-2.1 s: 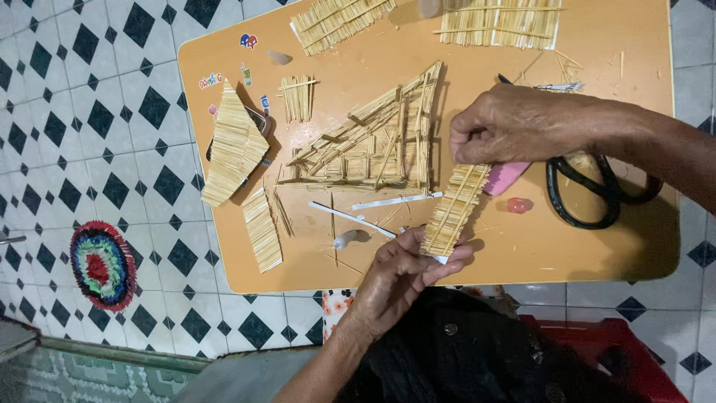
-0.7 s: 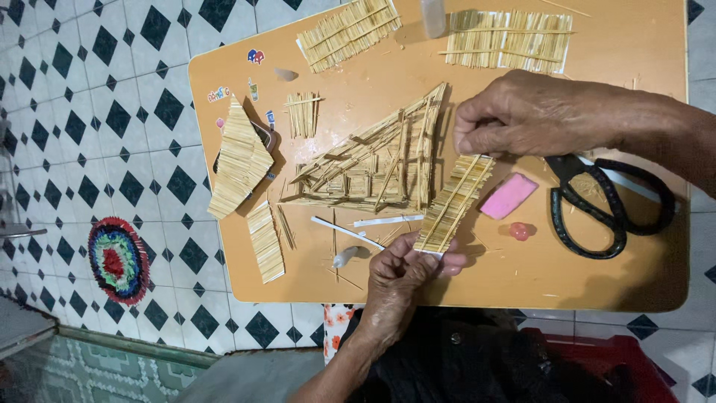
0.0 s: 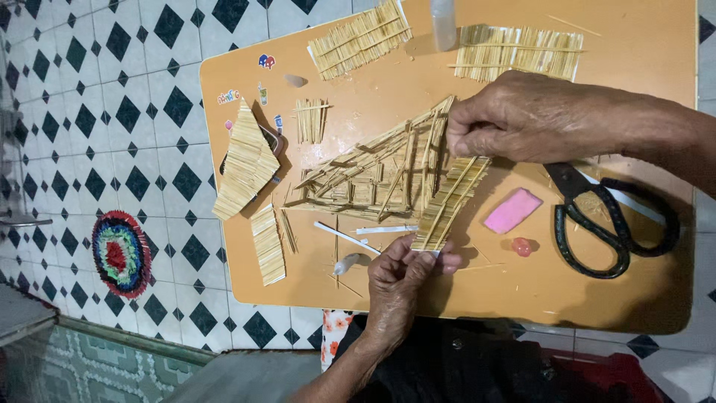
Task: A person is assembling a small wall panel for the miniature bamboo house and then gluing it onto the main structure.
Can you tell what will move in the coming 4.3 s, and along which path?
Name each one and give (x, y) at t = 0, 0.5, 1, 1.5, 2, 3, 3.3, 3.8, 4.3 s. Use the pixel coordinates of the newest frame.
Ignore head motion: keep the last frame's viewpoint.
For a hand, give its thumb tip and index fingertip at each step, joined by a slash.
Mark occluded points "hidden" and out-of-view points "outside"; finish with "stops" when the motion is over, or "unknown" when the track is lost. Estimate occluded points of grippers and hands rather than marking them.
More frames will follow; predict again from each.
narrow bamboo stick wall panel: (451, 203) (457, 204) (461, 222) (463, 244) (456, 286) (450, 252) (449, 235) (452, 206) (459, 192)
left hand: (433, 253)/(436, 240) (437, 253)/(434, 249) (432, 265)/(447, 266) (438, 283)/(450, 279) (431, 314)/(437, 318) (430, 293)/(440, 302) (437, 287)/(434, 297) (440, 261)/(448, 261) (446, 246)/(456, 254)
right hand: (457, 148)/(474, 158) (465, 149)/(486, 161) (465, 168)/(486, 181) (462, 205)/(490, 221) (447, 264)/(466, 282) (454, 199)/(476, 215) (453, 175)/(465, 186) (477, 177)/(462, 152) (471, 193)/(466, 154)

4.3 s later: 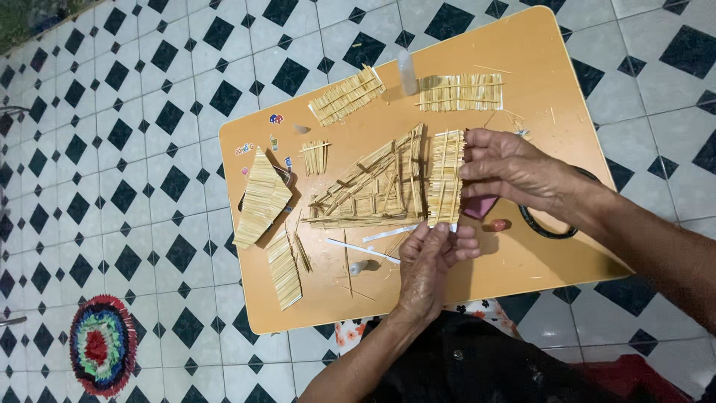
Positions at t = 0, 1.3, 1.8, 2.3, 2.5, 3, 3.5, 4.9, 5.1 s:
narrow bamboo stick wall panel: (445, 178) (448, 179) (448, 179) (437, 160) (430, 168) (423, 162) (419, 169) (423, 171) (423, 174)
left hand: (444, 225)/(453, 230) (463, 270)/(465, 252) (405, 218)/(405, 191) (415, 154)/(414, 145) (417, 155)/(416, 147) (412, 148)/(412, 143) (409, 156)/(411, 147) (418, 165)/(414, 146) (421, 165)/(413, 139)
right hand: (454, 171)/(445, 150) (454, 187)/(448, 161) (451, 183)/(441, 156) (439, 171)/(435, 143) (431, 178)/(429, 148) (437, 167)/(432, 143) (431, 179)/(435, 149) (433, 164)/(419, 148) (433, 163)/(419, 148)

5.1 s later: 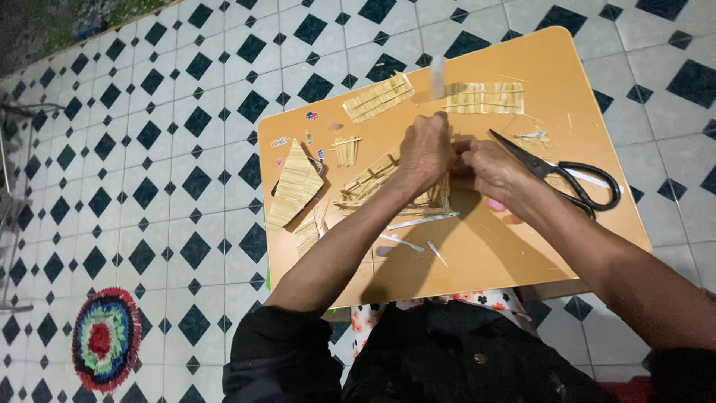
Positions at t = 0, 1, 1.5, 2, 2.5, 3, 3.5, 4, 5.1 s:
left hand: (449, 156)/(443, 133) (442, 155)/(439, 137) (436, 155)/(433, 154) (436, 153)/(434, 153) (438, 156)/(435, 152) (440, 159)/(435, 154) (440, 157)/(437, 150) (439, 157)/(437, 152) (427, 167)/(442, 164)
right hand: (457, 160)/(444, 147) (455, 168)/(440, 151) (449, 164)/(439, 145) (446, 163)/(437, 146) (450, 166)/(443, 149) (449, 169)/(438, 154) (449, 170)/(440, 153) (449, 175)/(442, 157) (455, 173)/(447, 156)

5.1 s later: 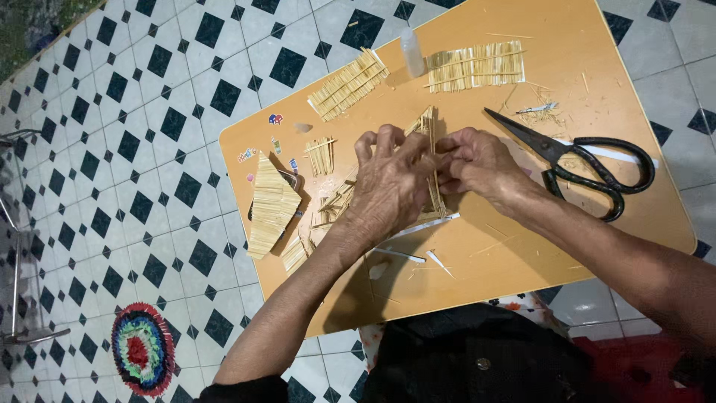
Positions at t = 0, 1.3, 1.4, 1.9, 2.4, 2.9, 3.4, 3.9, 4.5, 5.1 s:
left hand: (415, 177)/(432, 171) (428, 175)/(434, 171) (425, 178)/(437, 173) (418, 186)/(433, 180) (432, 181)/(436, 178) (430, 183)/(441, 171) (431, 186)/(431, 179) (428, 189)/(433, 180) stops
right hand: (451, 170)/(438, 148) (452, 166)/(438, 143) (450, 167)/(436, 146) (449, 167)/(436, 144) (456, 166)/(438, 148) (447, 174)/(434, 156) (456, 197)/(451, 161) (457, 194)/(446, 166) (447, 183)/(446, 159) (454, 183)/(448, 154)

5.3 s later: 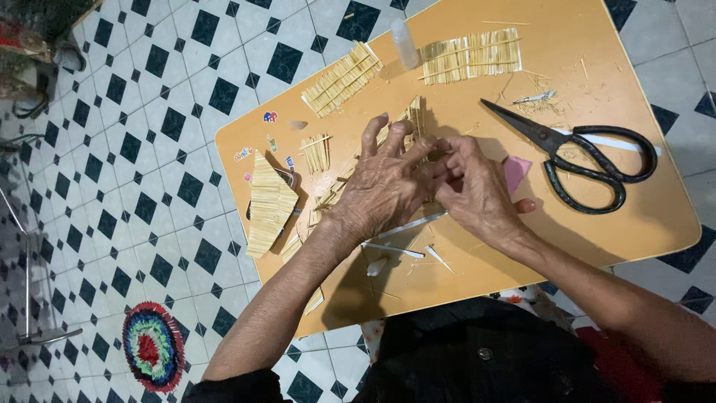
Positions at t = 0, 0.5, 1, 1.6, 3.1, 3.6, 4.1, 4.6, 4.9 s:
left hand: (426, 185)/(427, 175) (417, 184)/(423, 176) (417, 182)/(423, 177) (422, 176)/(423, 178) (428, 179)/(428, 177) (427, 182)/(422, 178) (415, 182)/(419, 174) (399, 192)/(399, 185) (403, 198)/(401, 195)
right hand: (442, 181)/(440, 147) (443, 177)/(443, 143) (446, 174)/(439, 148) (443, 176)/(437, 154) (444, 186)/(437, 155) (436, 190)/(435, 158) (439, 182)/(428, 170) stops

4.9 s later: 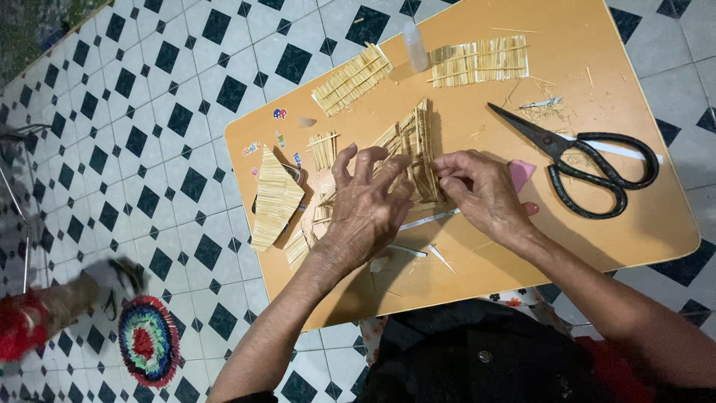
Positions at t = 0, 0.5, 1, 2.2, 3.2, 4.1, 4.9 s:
left hand: (408, 194)/(406, 192) (403, 204)/(405, 203) (441, 289)/(444, 270) (441, 232)/(429, 191) (431, 219)/(432, 185) (426, 202)/(431, 187) (426, 210)/(432, 190)
right hand: (446, 180)/(435, 166) (450, 179)/(441, 162) (459, 179)/(444, 168) (453, 198)/(444, 181) (459, 190)/(446, 172) (449, 200)/(447, 175) (426, 200)/(423, 187)

